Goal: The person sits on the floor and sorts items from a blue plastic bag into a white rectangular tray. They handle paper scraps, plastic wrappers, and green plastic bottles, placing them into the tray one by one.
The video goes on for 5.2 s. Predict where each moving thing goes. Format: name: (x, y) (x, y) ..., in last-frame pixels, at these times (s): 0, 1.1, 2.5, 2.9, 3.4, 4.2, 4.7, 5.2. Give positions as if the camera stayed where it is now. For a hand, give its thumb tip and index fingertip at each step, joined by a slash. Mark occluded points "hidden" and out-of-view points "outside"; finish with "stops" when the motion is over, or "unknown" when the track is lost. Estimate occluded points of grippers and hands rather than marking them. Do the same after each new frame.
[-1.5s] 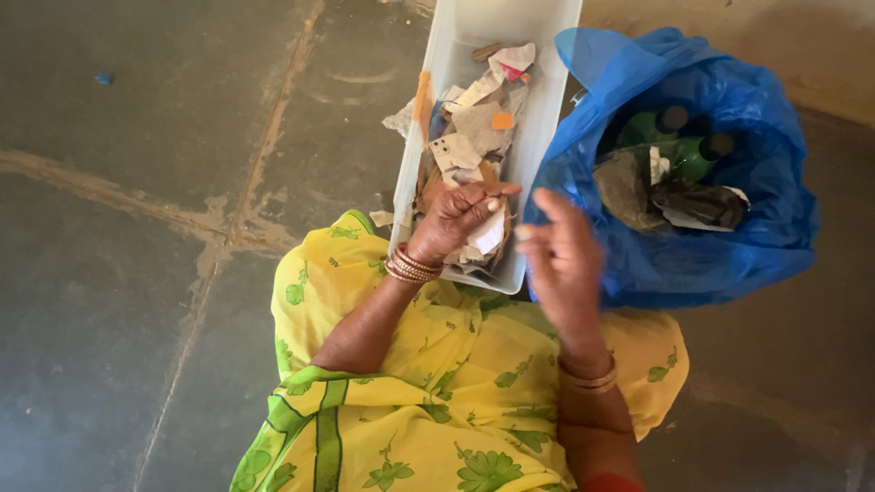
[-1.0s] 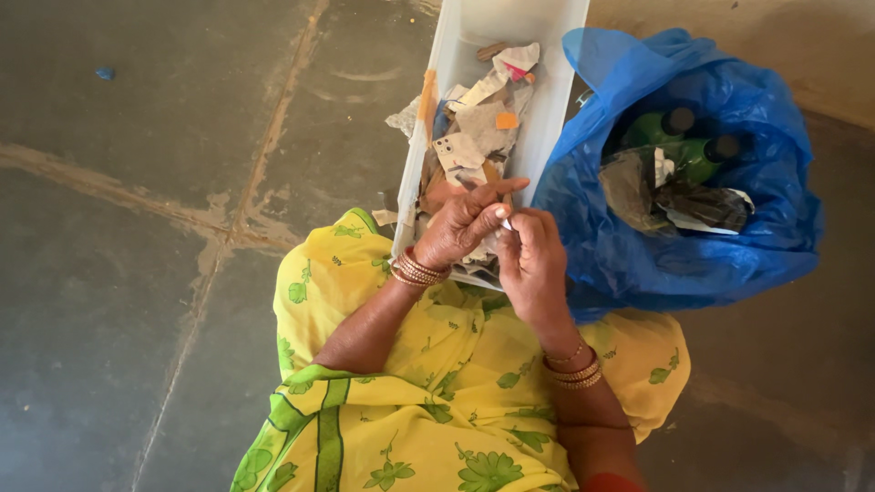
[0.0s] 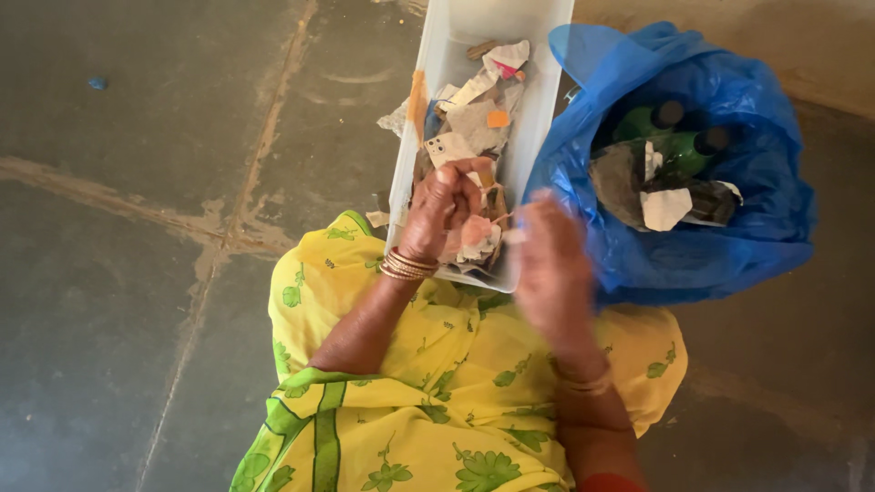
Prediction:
tan cardboard piece: hidden hidden hidden (462, 166) (480, 189) (609, 194) stops
pink plastic wrapper: (474, 235) (474, 235) (474, 235) (474, 235) (471, 215) (466, 189) (454, 180) (453, 184)
left hand: (442, 171)/(486, 165) (426, 162)/(479, 155) (482, 194)/(483, 190) (435, 183)/(432, 187) (441, 198)/(449, 199) (453, 208)/(454, 209) (468, 251)/(486, 191) (478, 217)/(483, 197)
right hand: (523, 240)/(523, 214) (450, 258)/(446, 222) (480, 251)/(474, 230) (520, 210)/(538, 176) (524, 208)/(525, 187) (643, 210)/(638, 187) (667, 200)/(680, 183) (649, 196)/(663, 180)

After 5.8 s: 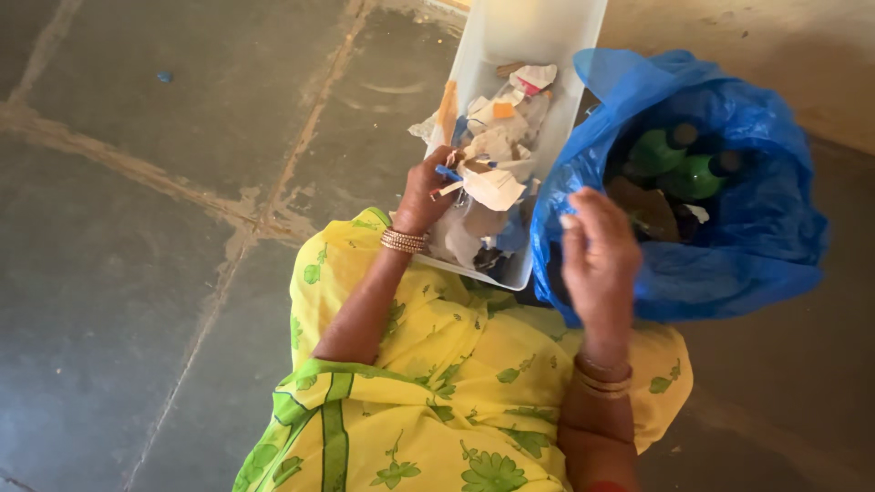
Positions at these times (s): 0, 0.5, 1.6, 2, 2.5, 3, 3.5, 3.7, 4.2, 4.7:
brown corrugated cardboard piece: (484, 219) (488, 225) (663, 205) (640, 188) stops
white printed paper slip: (492, 187) (460, 196) (455, 231) (447, 290) (447, 290) (557, 233) (635, 218) (629, 224) stops
pink plastic wrapper: hidden hidden hidden (469, 225) (472, 219) (473, 220) (479, 221) (478, 222) (485, 213) (491, 229)
left hand: (459, 187)/(459, 156) (436, 172)/(449, 161) (454, 178)/(470, 178) (473, 199)/(477, 182) (475, 195)/(478, 187) (474, 196)/(477, 186) (475, 199)/(479, 188) (479, 202)/(482, 192) (490, 224)/(496, 201) (501, 235)/(508, 207)
right hand: (570, 218)/(574, 198) (503, 234)/(530, 186) (699, 232)/(703, 206) (667, 221)/(685, 198) (457, 296)/(452, 253) (589, 256)/(581, 234) (654, 244)/(664, 213) (650, 227)/(685, 198) (491, 239)/(492, 202) (500, 238)/(499, 225)

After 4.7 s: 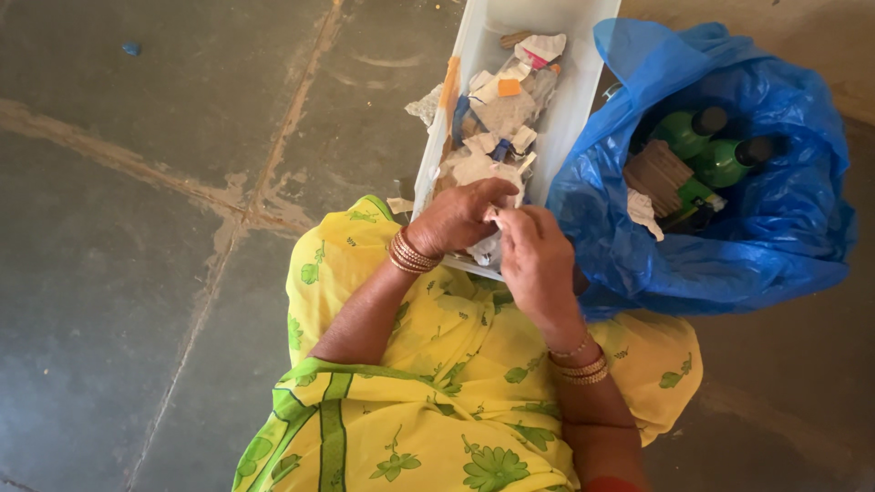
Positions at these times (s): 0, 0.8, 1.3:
pink plastic wrapper: (495, 215) (621, 206) (753, 211)
crumpled white scrap: hidden (490, 219) (487, 198)
left hand: (504, 220)/(512, 191) (493, 211)/(501, 196) (483, 198)/(490, 184)
right hand: (505, 225)/(504, 211) (717, 237)/(720, 233) (832, 259)/(839, 241)

